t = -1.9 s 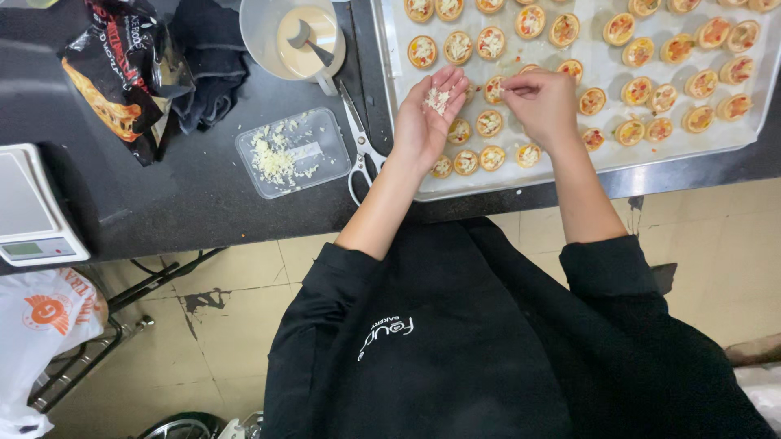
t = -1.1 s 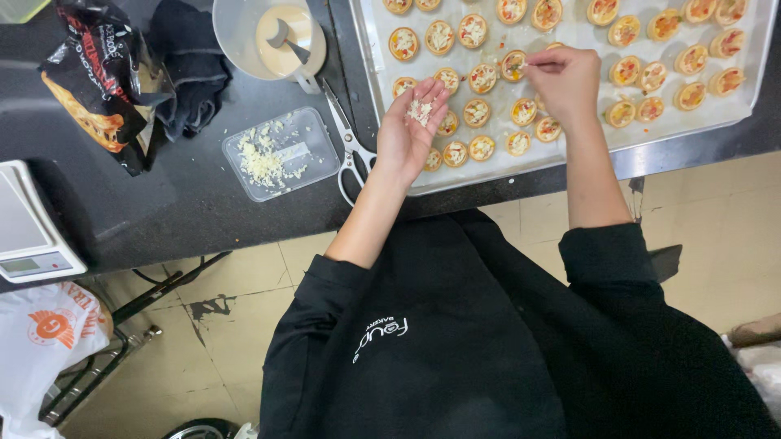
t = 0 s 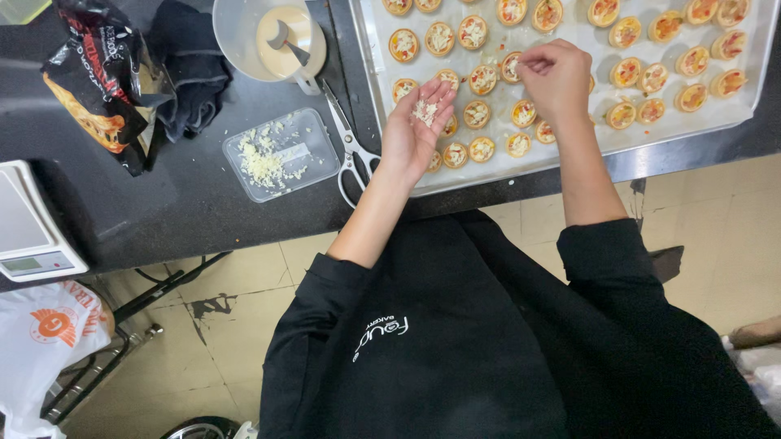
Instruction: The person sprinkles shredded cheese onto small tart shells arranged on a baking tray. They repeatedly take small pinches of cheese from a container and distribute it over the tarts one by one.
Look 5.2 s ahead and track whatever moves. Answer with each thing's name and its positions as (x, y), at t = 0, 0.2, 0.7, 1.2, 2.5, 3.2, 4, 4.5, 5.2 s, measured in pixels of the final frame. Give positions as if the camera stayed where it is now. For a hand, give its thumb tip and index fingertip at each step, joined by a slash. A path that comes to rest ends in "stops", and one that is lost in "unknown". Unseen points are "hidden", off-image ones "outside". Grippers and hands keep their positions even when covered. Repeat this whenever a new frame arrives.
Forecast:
handful of shredded cheese: (425, 112) (429, 109) (471, 84) (513, 64) outside outside hidden hidden hidden
left hand: (414, 90)/(437, 83) (420, 87)/(443, 79) (459, 64)/(486, 48) (490, 36)/(527, 15) outside (395, 65)/(424, 47) (245, 158)/(246, 134) (252, 180)/(242, 156) (230, 161)/(234, 153)
right hand: (520, 65)/(523, 59) (520, 64)/(525, 59) (470, 104)/(483, 63) (497, 63)/(511, 45) outside outside (299, 164)/(287, 128) (265, 173)/(252, 143) (259, 168)/(248, 161)

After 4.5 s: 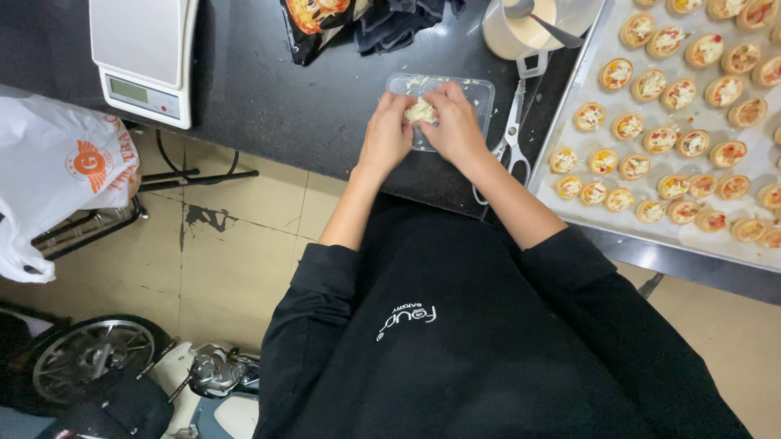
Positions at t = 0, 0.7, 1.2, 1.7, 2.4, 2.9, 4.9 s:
handful of shredded cheese: (420, 111) (410, 113) (439, 118) (567, 134) (707, 88) (691, 89) (698, 71)
left hand: (406, 127)/(412, 100) (391, 98)/(396, 93) (433, 87)/(455, 86) (581, 106)/(608, 111) (727, 54)/(754, 63) (702, 56)/(731, 63) (707, 37)/(736, 38)
right hand: (419, 126)/(425, 92) (418, 120)/(413, 107) (446, 133)/(444, 104) (595, 141)/(597, 129) outside outside (747, 66)/(754, 46)

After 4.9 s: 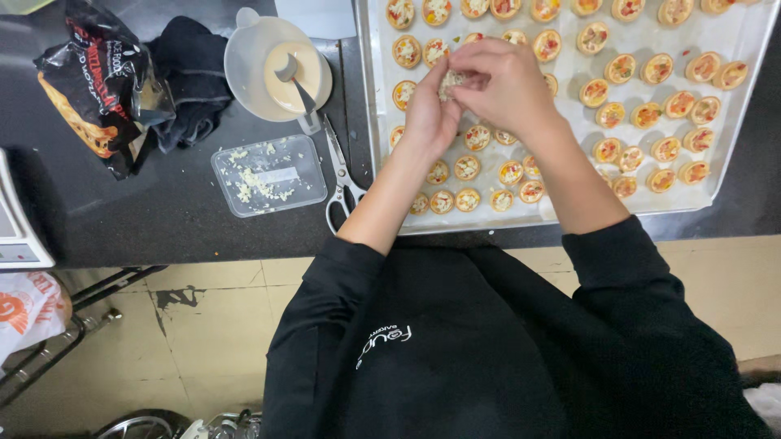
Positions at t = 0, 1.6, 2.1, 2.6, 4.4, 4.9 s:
handful of shredded cheese: (453, 83) (441, 83) (436, 87) (462, 71) (486, 66) (487, 65)
left hand: (442, 55)/(468, 47) (432, 52)/(462, 43) (427, 56)/(456, 48) (449, 47)/(474, 34) (482, 31)/(513, 23) (481, 33)/(515, 23)

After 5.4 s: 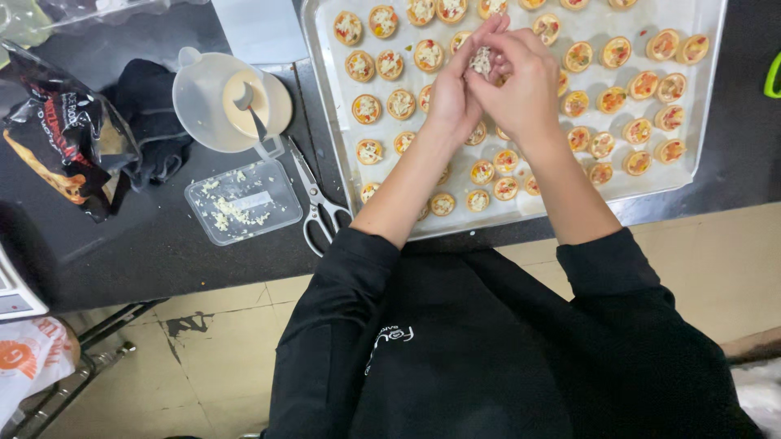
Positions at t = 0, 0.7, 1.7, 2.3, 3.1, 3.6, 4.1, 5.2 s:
handful of shredded cheese: (482, 61) (504, 62) (507, 43) (500, 44) hidden hidden hidden hidden
left hand: (471, 36)/(500, 13) (484, 40)/(518, 15) (424, 42)/(454, 19) (386, 101)/(418, 83) (203, 216)/(206, 188) (217, 233)/(206, 215) (213, 227)/(202, 210) (218, 235)/(211, 222)
right hand: (470, 71)/(482, 40) (497, 69)/(505, 49) (505, 45)/(501, 29) (516, 40)/(511, 31) (255, 216)/(245, 207) (244, 221)/(234, 210) (231, 210)/(224, 196) (236, 241)/(211, 209)

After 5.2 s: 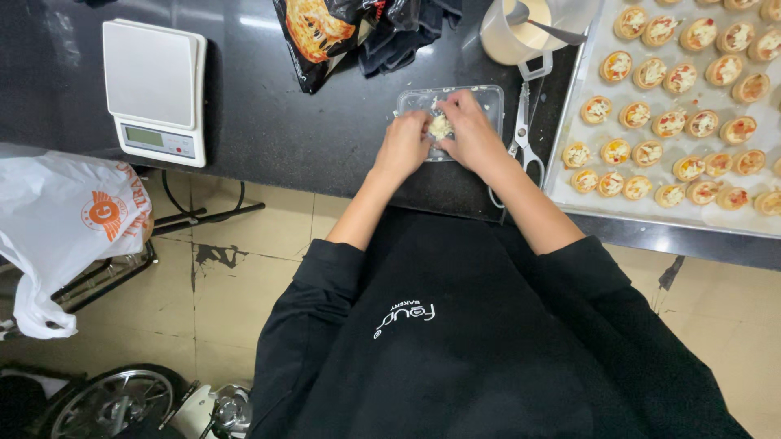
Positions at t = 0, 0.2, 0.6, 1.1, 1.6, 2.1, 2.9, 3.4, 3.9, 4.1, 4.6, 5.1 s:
handful of shredded cheese: (439, 126) (437, 127) (437, 128) (429, 118) (403, 123) (401, 122) (578, 137) (697, 132) (691, 120) (689, 122) (682, 123) (695, 126)
left hand: (422, 136)/(424, 120) (414, 137)/(419, 120) (413, 123)/(417, 116) (421, 89)/(436, 93) (392, 96)/(409, 98) (390, 97)/(407, 97) (588, 114)/(612, 119) (711, 101)/(733, 108) (703, 93)/(724, 98) (699, 96)/(720, 100) (691, 96)/(713, 101) (704, 99)/(727, 106)
right hand: (440, 147)/(441, 103) (439, 153)/(434, 107) (448, 134)/(440, 126) (450, 114)/(443, 102) (433, 141)/(432, 126) (464, 148)/(451, 136) (609, 150)/(612, 139) (773, 119)/(778, 113) outside outside outside outside

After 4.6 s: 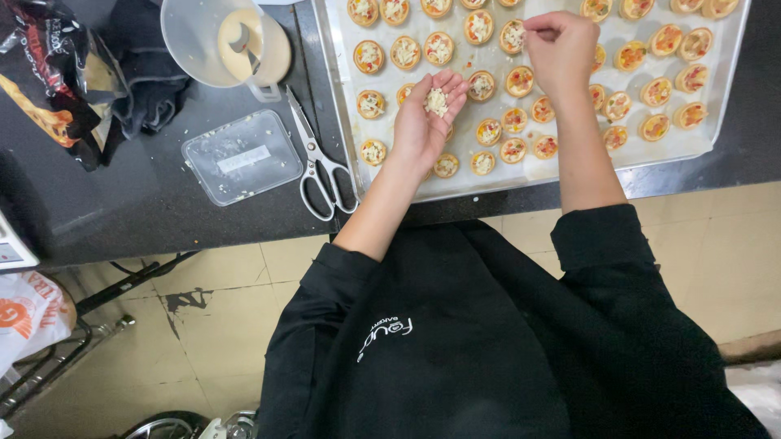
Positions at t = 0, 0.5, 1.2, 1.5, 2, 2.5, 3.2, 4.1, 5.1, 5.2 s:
handful of shredded cheese: (436, 101) (448, 101) (473, 97) (487, 102) (473, 94) (462, 93) (441, 97) (424, 94) (459, 106) (466, 111)
small round filled tart: (514, 37) (514, 37) (514, 37) (514, 37) (514, 37) (514, 37) (515, 32) hidden (536, 31) (536, 31)
left hand: (427, 76)/(448, 75) (441, 75)/(462, 76) (467, 71)/(495, 69) (488, 74)/(516, 72) (468, 67)/(494, 65) (454, 68)/(482, 64) (431, 71)/(458, 63) (414, 70)/(440, 61) (454, 81)/(480, 79) (461, 86)/(487, 86)
right hand: (527, 27)/(527, 21) (530, 79)/(528, 69) (511, 91)/(514, 78) (496, 102)/(497, 89) (525, 85)/(525, 75) (529, 77)/(533, 72) (508, 43)/(524, 3) (499, 46)/(517, 19) (546, 114)/(551, 106) (549, 113)/(549, 107)

